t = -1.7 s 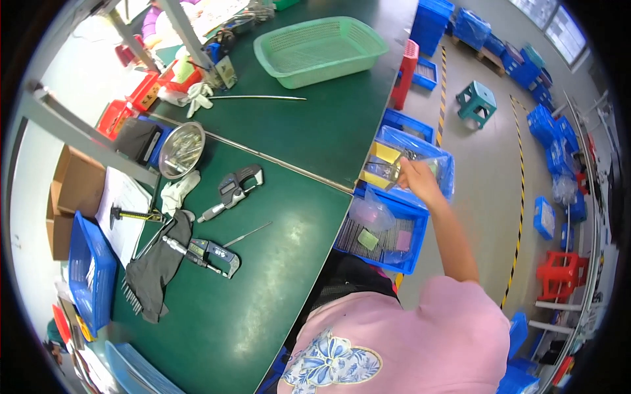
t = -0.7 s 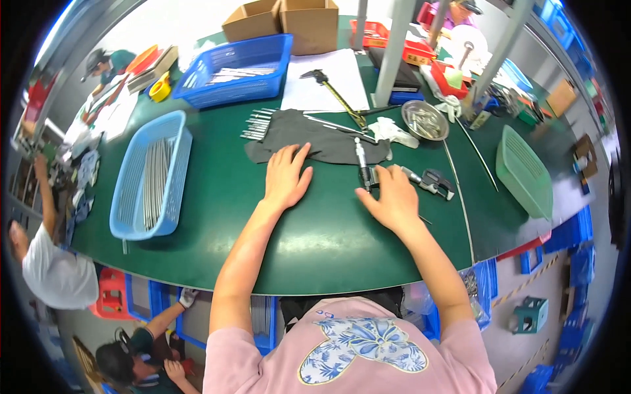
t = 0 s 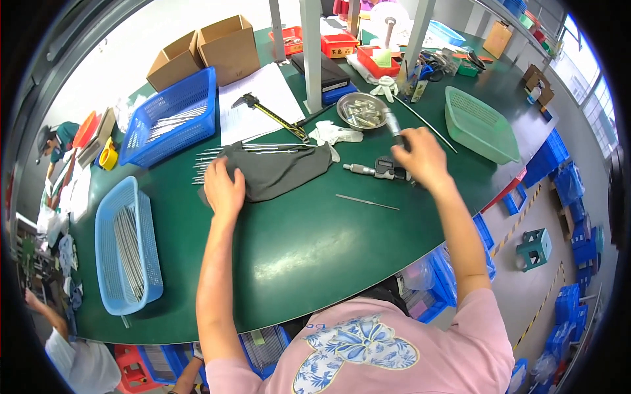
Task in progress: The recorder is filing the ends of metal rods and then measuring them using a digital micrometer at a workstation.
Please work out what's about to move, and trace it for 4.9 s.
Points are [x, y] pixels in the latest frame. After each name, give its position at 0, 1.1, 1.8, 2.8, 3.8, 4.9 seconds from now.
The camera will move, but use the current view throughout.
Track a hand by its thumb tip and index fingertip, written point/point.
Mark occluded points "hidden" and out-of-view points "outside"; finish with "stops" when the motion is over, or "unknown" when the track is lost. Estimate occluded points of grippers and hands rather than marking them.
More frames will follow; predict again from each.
dark grey cloth: [271, 171] [256, 215] [272, 246] [278, 255] [292, 266] [292, 266]
black digital micrometer: [397, 136] [428, 148] stops
thin flat metal file: [368, 202] [368, 202] [368, 202] [373, 219] hidden hidden
white work glove: [333, 135] [333, 135] [333, 135] [333, 135] [368, 75] [387, 80]
bunch of steel rods: [209, 165] [251, 166] [256, 190] [264, 212] stops
left hand: [236, 171]/[224, 159] [234, 279]/[232, 260] [252, 320]/[247, 313] [323, 285]/[331, 261] [222, 231]/[223, 226] [231, 229]/[233, 225]
right hand: [394, 151]/[400, 139] [329, 200]/[322, 198] [345, 245]/[340, 242] [392, 218]/[392, 215] [371, 88]/[378, 86] [305, 118]/[311, 121]

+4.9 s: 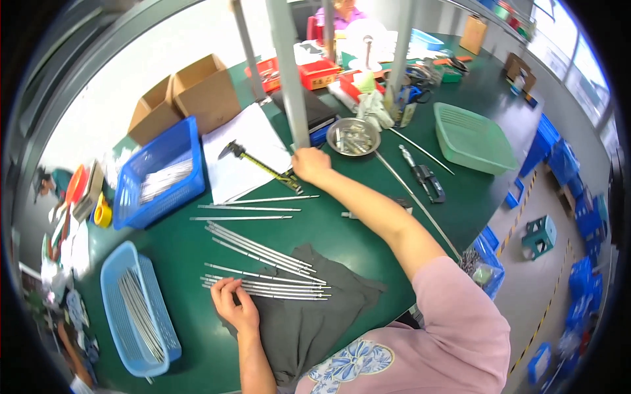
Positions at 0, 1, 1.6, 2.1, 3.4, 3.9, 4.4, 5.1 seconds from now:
thin flat metal file: hidden hidden hidden [205, 226] [173, 236] [172, 236] [175, 234] [347, 284]
long black and yellow caliper: [263, 165] [263, 165] [263, 165] [263, 161] [280, 111] [270, 132] [273, 136] [286, 148]
left hand: [238, 286]/[240, 282] [229, 288]/[232, 285] [244, 280]/[242, 273] [197, 217]/[218, 204] [162, 229]/[178, 216] [162, 229]/[177, 216] [161, 229]/[177, 215] [291, 298]/[283, 278]
right hand: [296, 158]/[302, 160] [413, 97]/[419, 92] [368, 125]/[362, 125] [281, 178]/[290, 174] [303, 141]/[306, 134] [298, 156]/[305, 152] [313, 165]/[312, 159] [344, 287]/[349, 277]

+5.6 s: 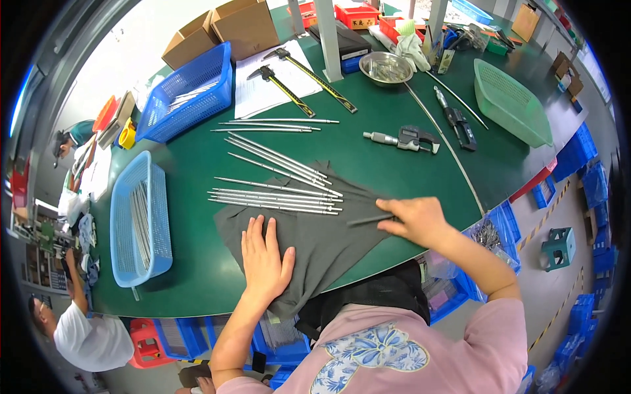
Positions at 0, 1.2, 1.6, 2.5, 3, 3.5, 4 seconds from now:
dark grey cloth: [306, 241] [321, 231] [320, 244] [322, 248] [324, 241] [324, 237] [321, 233]
thin flat metal file: [375, 220] [409, 246] [411, 276] [386, 252] [382, 251] [384, 249] [389, 240]
bunch of steel rods: [278, 184] [300, 177] [306, 184] [312, 186] [314, 179] [307, 177] [307, 177]
left hand: [290, 249]/[270, 220] [281, 302]/[284, 295] [287, 314]/[282, 309] [296, 206]/[326, 171] [301, 193]/[327, 168] [287, 250]/[284, 214] [280, 251]/[272, 202]
right hand: [380, 227]/[382, 206] [428, 229]/[420, 225] [428, 255]/[423, 250] [401, 248]/[405, 238] [397, 250]/[405, 239] [400, 247]/[404, 232] [401, 246]/[401, 215]

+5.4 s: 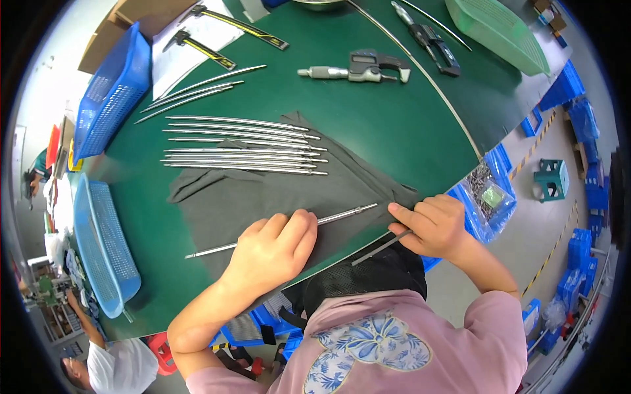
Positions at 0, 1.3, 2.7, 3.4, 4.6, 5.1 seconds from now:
thin flat metal file: [383, 247] [401, 178] [389, 191] [383, 208] [364, 219] [362, 218]
steel rod with collar: [284, 230] [289, 251] [304, 242] stops
left hand: [296, 238]/[308, 219] [291, 256]/[301, 243] [318, 239]/[314, 236] [339, 235]/[336, 231] [351, 225]/[352, 223] [350, 227]/[353, 222]
right hand: [396, 222]/[397, 210] [403, 188]/[407, 179] [400, 212]/[408, 203] [407, 233]/[405, 219] [378, 269]/[368, 235] [378, 259]/[368, 230]

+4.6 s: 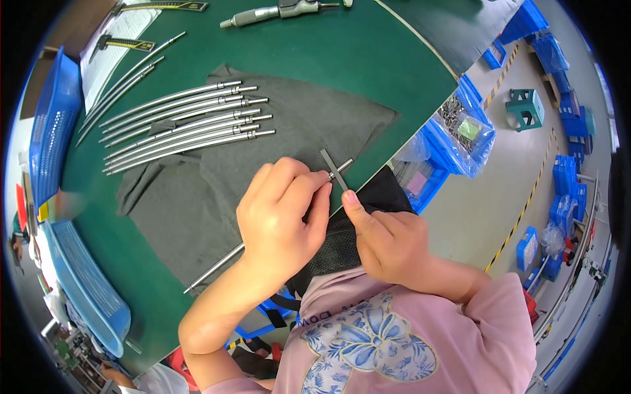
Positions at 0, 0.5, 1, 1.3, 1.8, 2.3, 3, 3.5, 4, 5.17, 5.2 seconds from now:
dark grey cloth: [246, 158] [246, 158] [246, 158] [233, 156] [234, 169] [215, 173] [189, 181] [186, 169] [250, 208] [247, 180] [247, 180]
thin flat metal file: [336, 173] [334, 173] [362, 139] [398, 81] [326, 6] [290, 46] outside outside [378, 131] [324, 137] [322, 139]
steel rod with collar: [271, 225] [272, 224] [267, 232] [263, 219] [208, 135] [208, 258] [149, 255] [97, 305] [240, 314] [188, 275] [188, 274]
left hand: [322, 185]/[323, 181] [322, 187]/[324, 181] [319, 194]/[319, 187] [310, 182]/[304, 175] [222, 136]/[214, 143] [246, 217]/[236, 220] [164, 244]/[161, 251] [115, 276]/[116, 294] [279, 291]/[271, 292] [245, 243]/[208, 201] [243, 244]/[206, 201]
right hand: [367, 227]/[346, 192] [365, 217]/[344, 186] [380, 182]/[369, 145] [389, 118]/[389, 103] [316, 32]/[344, 68] [299, 98]/[316, 89] [261, 33]/[289, 47] outside/[321, 2] [376, 162]/[383, 155] [341, 179]/[343, 145] [342, 181]/[343, 143]

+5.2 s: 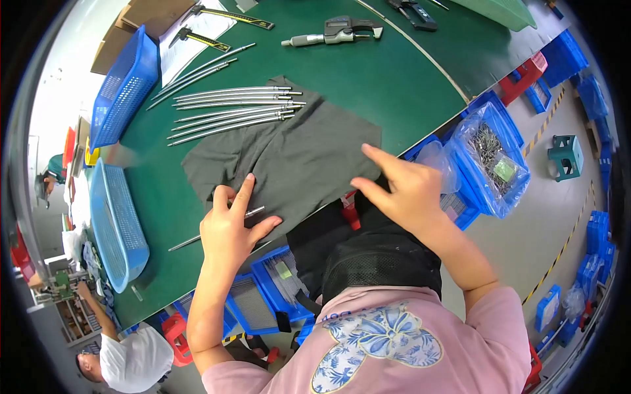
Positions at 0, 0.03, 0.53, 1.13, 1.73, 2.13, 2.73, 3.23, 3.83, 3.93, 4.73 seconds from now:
dark grey cloth: [286, 163] [286, 162] [293, 155] [298, 152] [302, 145] stops
thin flat metal file: [352, 141] [350, 142] [364, 128] [370, 123] [366, 139] [373, 133] [390, 187] [372, 189] [366, 182] [363, 174] [368, 186]
steel rod with collar: [217, 230] [217, 229] [219, 221] [240, 220] [292, 208] [304, 207] stops
left hand: [273, 220]/[252, 175] [270, 220]/[250, 175] [281, 225]/[251, 166] [302, 211]/[280, 163] [328, 195]/[328, 183] [347, 195]/[352, 173] [349, 189]/[350, 181] stops
right hand: [362, 178]/[366, 149] [362, 180]/[366, 148] [376, 167]/[378, 129] [378, 174]/[381, 132] [378, 184]/[378, 138] [391, 177]/[386, 137] [400, 217]/[394, 204] [381, 222]/[375, 209] [387, 225]/[375, 196] [387, 224]/[373, 193] [393, 234]/[377, 197]

